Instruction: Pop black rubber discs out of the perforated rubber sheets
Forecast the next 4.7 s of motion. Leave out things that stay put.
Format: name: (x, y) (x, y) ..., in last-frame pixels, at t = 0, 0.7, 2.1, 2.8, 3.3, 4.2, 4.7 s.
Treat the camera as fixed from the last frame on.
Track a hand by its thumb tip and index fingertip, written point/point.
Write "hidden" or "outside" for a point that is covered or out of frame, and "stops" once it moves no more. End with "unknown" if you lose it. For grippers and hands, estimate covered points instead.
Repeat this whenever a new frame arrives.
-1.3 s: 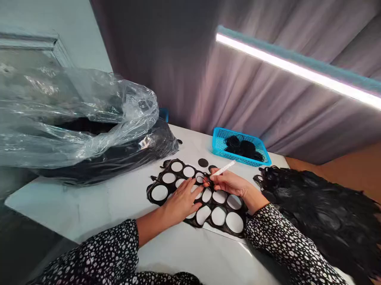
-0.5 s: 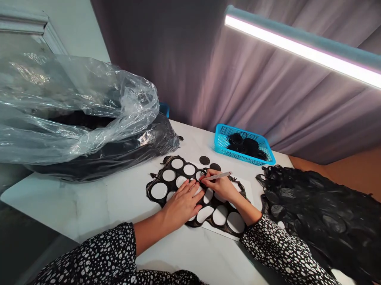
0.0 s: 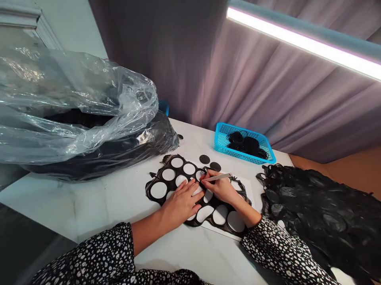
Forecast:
white tweezers: (218, 177) (231, 152) (222, 155) (224, 155) (233, 135) (193, 165) (193, 166)
bunch of black rubber rings: hidden (216, 158) (213, 151) (203, 162) (210, 139) hidden hidden
left hand: (200, 204)/(205, 193) (199, 205)/(207, 194) (187, 194)/(190, 182) (201, 195)/(203, 179) (196, 189)/(195, 175) (178, 186)/(179, 174) (179, 186)/(179, 175)
right hand: (203, 180)/(208, 183) (215, 155)/(221, 158) (216, 153)/(218, 158) (210, 156)/(211, 157) (207, 133)/(211, 134) (179, 169)/(184, 171) (179, 169)/(184, 171)

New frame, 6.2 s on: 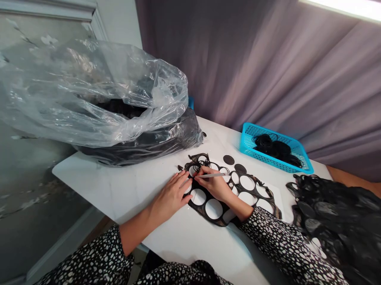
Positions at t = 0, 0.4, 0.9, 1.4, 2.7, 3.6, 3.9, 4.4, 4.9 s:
white tweezers: (212, 176) (204, 197) (254, 156) (231, 183) (263, 163) (219, 217) (238, 167) (228, 169) (315, 192)
bunch of black rubber rings: (195, 169) (195, 169) (225, 157) (215, 174) (233, 167) (210, 191) (239, 157) (208, 177) (281, 193)
left hand: (192, 194)/(193, 182) (192, 194)/(193, 184) (198, 195)/(203, 181) (200, 204)/(206, 190) (196, 205)/(202, 193) (194, 222)/(199, 211) (191, 221)/(198, 209) (187, 219)/(187, 198) (189, 200)/(193, 188)
right hand: (196, 177)/(202, 180) (195, 181)/(196, 187) (228, 155)/(236, 160) (212, 184)/(219, 188) (238, 163)/(243, 166) (202, 210)/(204, 217) (226, 165)/(227, 170) (210, 172)/(213, 172) (284, 187)/(288, 187)

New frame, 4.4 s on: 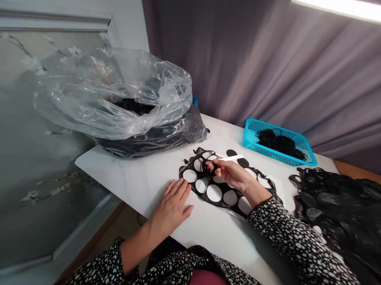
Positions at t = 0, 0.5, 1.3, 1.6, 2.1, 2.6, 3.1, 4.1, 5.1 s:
white tweezers: (229, 158) (311, 178) (327, 206) (338, 206) (327, 238) (345, 201) (346, 202) (307, 239) (292, 240)
black rubber sheet with open holes: (223, 185) (229, 179) (235, 171) stops
bunch of black rubber rings: (210, 166) (279, 180) (282, 194) (297, 192) (290, 193) (292, 187) (293, 188) (293, 197) (281, 194)
left hand: (192, 204)/(192, 186) (194, 187)/(197, 177) (275, 196)/(283, 175) (290, 188)/(292, 167) (299, 186)/(300, 163) (299, 199)/(286, 178) (297, 196)/(288, 177) (300, 203)/(310, 160) (282, 197)/(293, 159)
right hand: (213, 161)/(215, 162) (282, 174)/(286, 175) (305, 212)/(302, 213) (323, 214)/(318, 215) (290, 221)/(286, 226) (332, 196)/(323, 198) (335, 198)/(325, 199) (283, 207)/(268, 200) (279, 203)/(269, 202)

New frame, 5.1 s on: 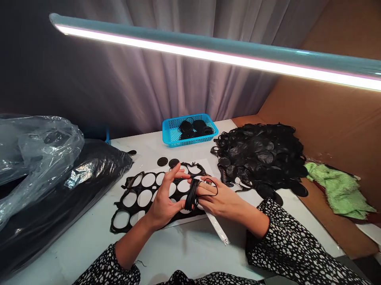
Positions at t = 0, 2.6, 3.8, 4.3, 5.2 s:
white tweezers: (217, 228) hidden hidden (225, 187) (206, 166)
black rubber sheet with discs: hidden outside outside (48, 199) (168, 200)
left hand: (192, 199)/(179, 164) outside unknown

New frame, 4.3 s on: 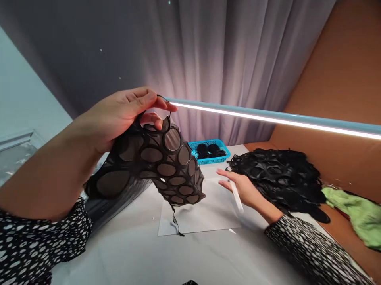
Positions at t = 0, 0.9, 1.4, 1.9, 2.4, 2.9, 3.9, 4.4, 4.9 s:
white tweezers: (236, 196) (221, 180) (241, 165) (234, 177) (231, 178) (232, 183) (239, 194) (239, 214) (256, 207)
black rubber sheet with discs: (156, 162) (187, 207) (184, 203) (186, 205) (187, 207) stops
left hand: (157, 92)/(167, 108) (154, 187)/(155, 193) (214, 211)/(216, 197) (236, 236)/(240, 210) (225, 222)/(224, 200) (225, 222)/(224, 200) unknown
right hand: (220, 181)/(216, 172) (211, 178)/(218, 181) (227, 161)/(219, 168) (221, 183)/(225, 186) (219, 185)/(223, 187) (227, 174)/(226, 177) (227, 202)/(232, 204) (226, 203)/(227, 206) (237, 207)/(240, 212)

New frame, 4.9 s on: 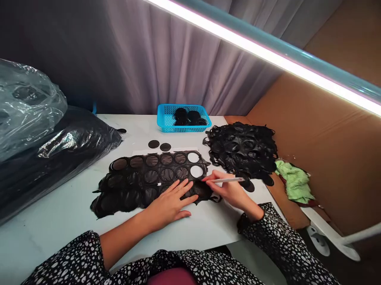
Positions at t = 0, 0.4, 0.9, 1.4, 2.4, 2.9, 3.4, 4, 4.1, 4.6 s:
white tweezers: (227, 180) (219, 188) (220, 191) (213, 210) (219, 191) (221, 186) (204, 186) (202, 192) (202, 206) (204, 207)
left hand: (190, 212)/(198, 196) (190, 215)/(201, 200) (190, 214)/(201, 200) (189, 214)/(200, 200) (189, 214)/(198, 198) (188, 214)/(197, 200) (174, 219)/(182, 202) (176, 223)/(187, 205) stops
right hand: (209, 180)/(211, 184) (203, 193)/(210, 197) (203, 193)/(210, 198) (204, 197)/(200, 200) (201, 191)/(206, 198) (216, 178)/(213, 181) (189, 190)/(193, 195) (188, 199)/(192, 203) (188, 203)/(188, 206) (189, 203)/(187, 207)

